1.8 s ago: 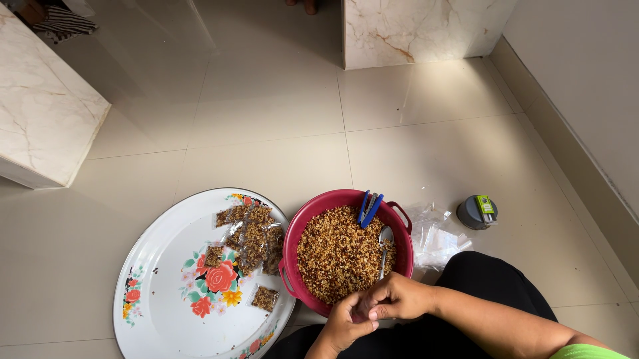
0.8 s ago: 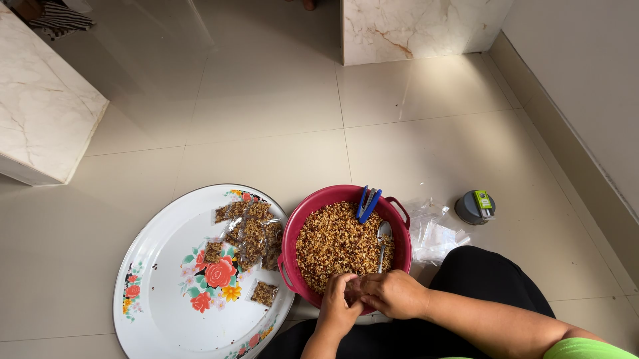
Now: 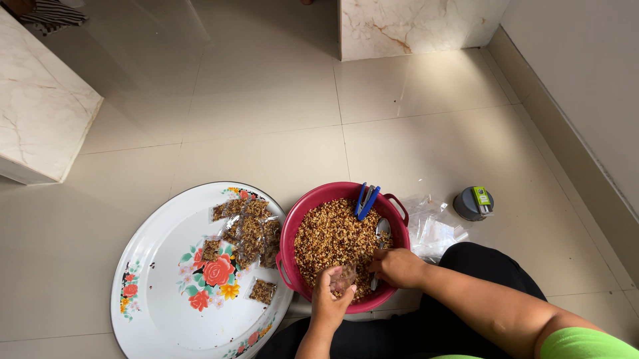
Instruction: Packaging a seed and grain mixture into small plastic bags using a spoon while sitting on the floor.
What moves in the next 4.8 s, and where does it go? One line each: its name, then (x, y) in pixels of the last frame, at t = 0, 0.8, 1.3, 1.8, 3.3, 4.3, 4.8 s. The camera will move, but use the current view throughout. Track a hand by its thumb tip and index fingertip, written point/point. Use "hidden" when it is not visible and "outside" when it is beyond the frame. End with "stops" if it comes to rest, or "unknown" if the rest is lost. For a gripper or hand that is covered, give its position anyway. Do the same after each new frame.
small clear plastic bag: (342, 280) (339, 278) (335, 277) (330, 279) (340, 278) (342, 277) (344, 274)
metal spoon: (381, 240) (381, 240) (381, 239) (376, 236) (384, 229) (376, 235) (365, 248)
left hand: (355, 288)/(342, 269) (352, 285)/(339, 268) (349, 282)/(336, 267) (344, 280)/(331, 266) (353, 284)/(339, 263) stops
right hand: (376, 277)/(369, 271) (381, 273)/(373, 271) (381, 274)/(374, 275) (373, 262)/(368, 262) (396, 214)/(395, 211) (387, 228)/(388, 220) (377, 246)/(375, 238)

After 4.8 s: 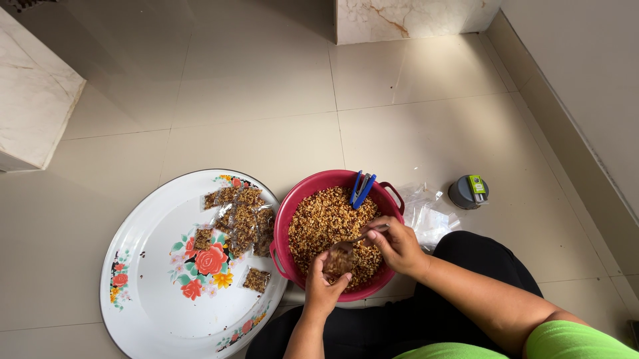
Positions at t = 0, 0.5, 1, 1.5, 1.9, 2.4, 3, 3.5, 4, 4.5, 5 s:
small clear plastic bag: (337, 263) (331, 255) (324, 252) (334, 253) (337, 258) (339, 259) (335, 262) (322, 258) (324, 259) (337, 261) (336, 265)
metal spoon: (358, 238) (370, 211) (364, 216) (373, 211) (373, 213) (366, 221) (358, 231) (371, 221) (370, 223) (374, 212) (355, 251)
left hand: (348, 275)/(332, 252) (341, 270)/(332, 258) (332, 267)/(326, 253) (341, 273)/(332, 255) (343, 275)/(336, 257) (343, 275)/(336, 259) (341, 273)/(335, 258) (329, 264)/(329, 255) (334, 269)/(325, 252) (344, 273)/(338, 257) (344, 272)/(339, 257)
right hand: (371, 235)/(369, 228) (391, 200)/(390, 201) (385, 205)/(385, 206) (393, 195)/(393, 193) (394, 196)/(396, 189) (386, 213)/(386, 203) (390, 235)/(386, 231) (377, 209)/(379, 207) (380, 205)/(380, 205) (392, 199)/(392, 194) (365, 256)/(362, 250)

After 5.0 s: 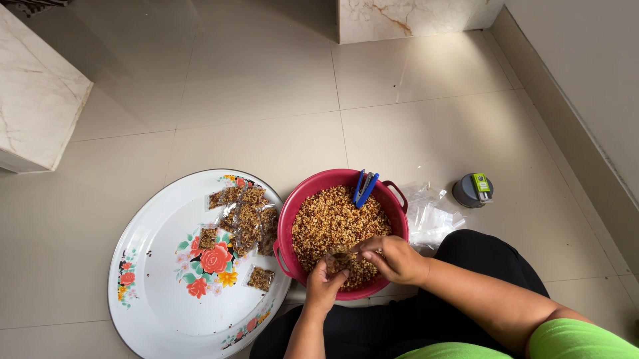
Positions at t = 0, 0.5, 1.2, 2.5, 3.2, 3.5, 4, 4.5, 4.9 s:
small clear plastic bag: (339, 263) (334, 259) (348, 266) (349, 264) (350, 267) (351, 270) stops
metal spoon: (357, 249) (372, 218) (375, 226) stops
left hand: (347, 270)/(343, 255) (338, 262)/(337, 252) (346, 268)/(345, 258) (343, 266)/(342, 260) (343, 266)/(345, 263) (349, 271)/(348, 270) stops
right hand: (368, 254)/(365, 248) (384, 212)/(389, 214) (348, 270)/(349, 258) (351, 265)/(349, 259) (349, 260)/(353, 263) (349, 264)/(354, 265) (349, 280)/(347, 278) (350, 285)/(351, 285) (348, 279)/(347, 281)

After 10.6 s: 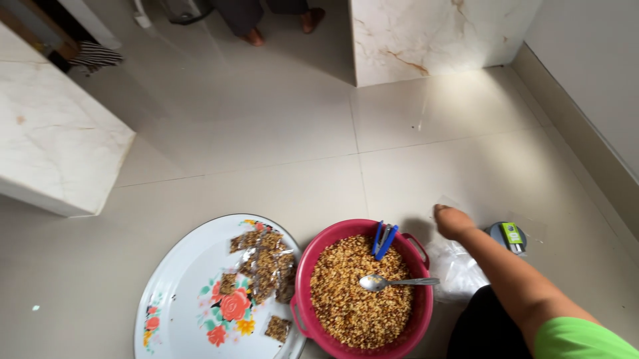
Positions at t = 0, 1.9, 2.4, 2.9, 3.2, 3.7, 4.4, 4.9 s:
small clear plastic bag: hidden (483, 223) (428, 198) (418, 202) (411, 231) (401, 227) (388, 238) (388, 238)
right hand: (439, 222)/(441, 216) (495, 221)/(492, 213) (442, 184)/(428, 183) (410, 192)/(399, 185) (404, 216)/(406, 218) (397, 226)/(400, 226) (386, 227)/(377, 227) (386, 231)/(389, 229)

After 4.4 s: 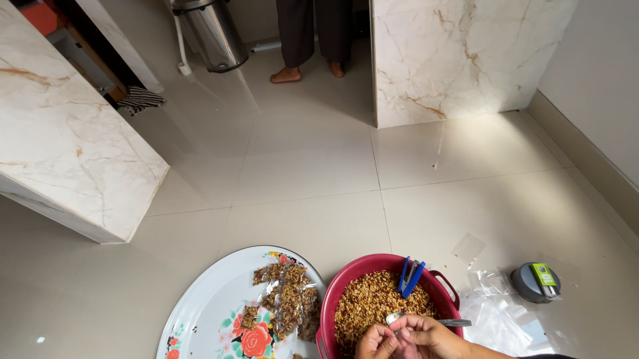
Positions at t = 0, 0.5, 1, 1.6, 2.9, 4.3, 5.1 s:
small clear plastic bag: (401, 344) (401, 346) (402, 349) (402, 356) (397, 355) outside (361, 335)
left hand: (396, 338)/(393, 337) (403, 337)/(401, 338) (400, 336)/(403, 335) (393, 336)/(414, 333) (388, 331)/(404, 346) outside/(400, 337) (380, 346)/(362, 322)
right hand: (401, 334)/(391, 330) (399, 339)/(404, 335) (397, 340)/(406, 338) (403, 346)/(406, 338) (406, 350)/(400, 350) outside/(398, 358) (428, 274)/(425, 270)

